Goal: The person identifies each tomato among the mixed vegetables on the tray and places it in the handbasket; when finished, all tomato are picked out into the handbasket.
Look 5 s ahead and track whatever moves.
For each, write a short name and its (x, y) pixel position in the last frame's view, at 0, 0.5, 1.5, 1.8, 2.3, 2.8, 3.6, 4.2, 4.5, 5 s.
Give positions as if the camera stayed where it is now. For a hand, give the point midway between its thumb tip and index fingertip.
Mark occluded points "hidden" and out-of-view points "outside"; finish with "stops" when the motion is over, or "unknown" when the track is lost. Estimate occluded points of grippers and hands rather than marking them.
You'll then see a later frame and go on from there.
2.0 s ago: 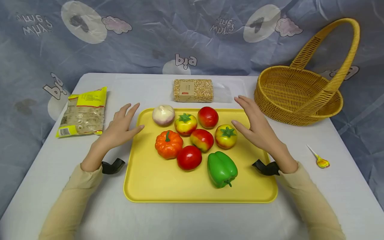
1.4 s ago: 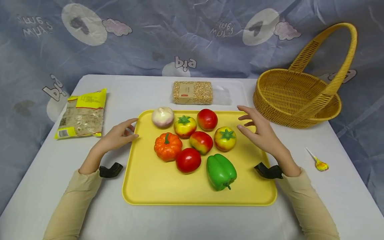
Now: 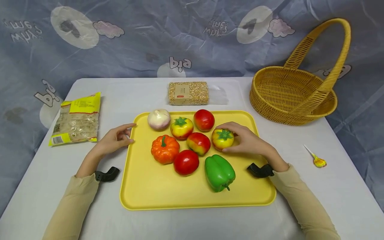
yellow-red tomato with green stem: (223, 139) (243, 108) (270, 82) (269, 85) (271, 86) (277, 103) (274, 104) stops
wicker basket with handle: (293, 95) (293, 95) (293, 95) (295, 96) (295, 97) (300, 105) (301, 108) stops
right hand: (224, 140) (246, 107) (274, 79) (274, 82) (278, 84) (282, 100) (289, 99) (268, 100) (248, 105) (223, 112)

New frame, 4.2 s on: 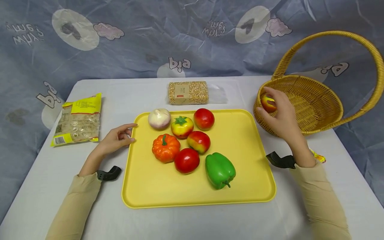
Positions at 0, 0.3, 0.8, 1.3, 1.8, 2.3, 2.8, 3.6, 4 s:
red tomato: (204, 119) (204, 119) (204, 119) (204, 119) (203, 119) (209, 116) (236, 106) (274, 101) (275, 106)
right hand: (266, 99) (247, 104) (222, 111) (211, 115) (204, 119) (210, 117) (239, 107) (277, 100) (279, 105)

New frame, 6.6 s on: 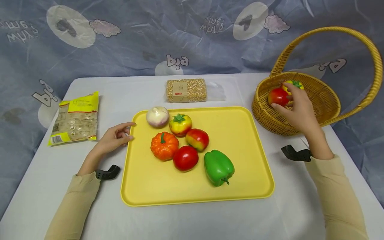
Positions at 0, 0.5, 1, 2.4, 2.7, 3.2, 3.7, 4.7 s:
red tomato with yellow patch: (197, 139) (197, 139) (197, 139) (197, 139) (198, 139) (203, 136) (222, 126) (257, 111)
right hand: (282, 93) (265, 98) (239, 110) (201, 138) (199, 140) (206, 135) (226, 126) (263, 111)

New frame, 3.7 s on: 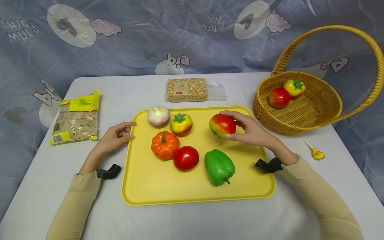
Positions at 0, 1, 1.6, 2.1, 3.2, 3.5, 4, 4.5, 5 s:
red tomato with yellow patch: (223, 125) (258, 111) (279, 102) (276, 105) (272, 99) stops
right hand: (227, 125) (264, 110) (285, 101) (281, 104) (276, 97) (276, 96) (276, 95) (279, 96) (287, 92)

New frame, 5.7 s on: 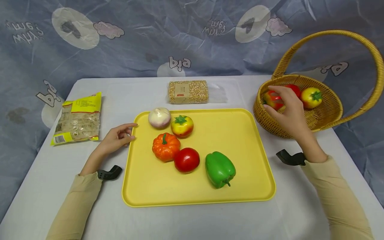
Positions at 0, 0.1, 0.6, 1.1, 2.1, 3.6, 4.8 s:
yellow-red tomato with green stem: (182, 127) (182, 127) (182, 127) (182, 127) (182, 127) (195, 121) (259, 101)
right hand: (272, 97) (267, 98) (243, 101) (221, 107) (189, 122) (198, 123) (264, 104)

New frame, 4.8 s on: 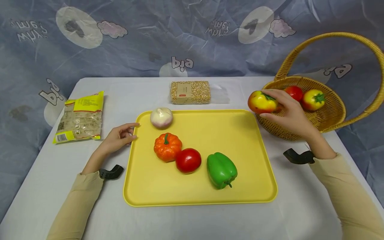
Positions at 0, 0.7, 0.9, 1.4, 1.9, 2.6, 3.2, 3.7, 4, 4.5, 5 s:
yellow-red tomato with green stem: (262, 103) (280, 107) stops
right hand: (267, 105) (283, 108) (281, 108) (282, 107) (281, 107) (286, 105) (291, 107) (287, 103) (278, 103) (256, 110) (228, 123)

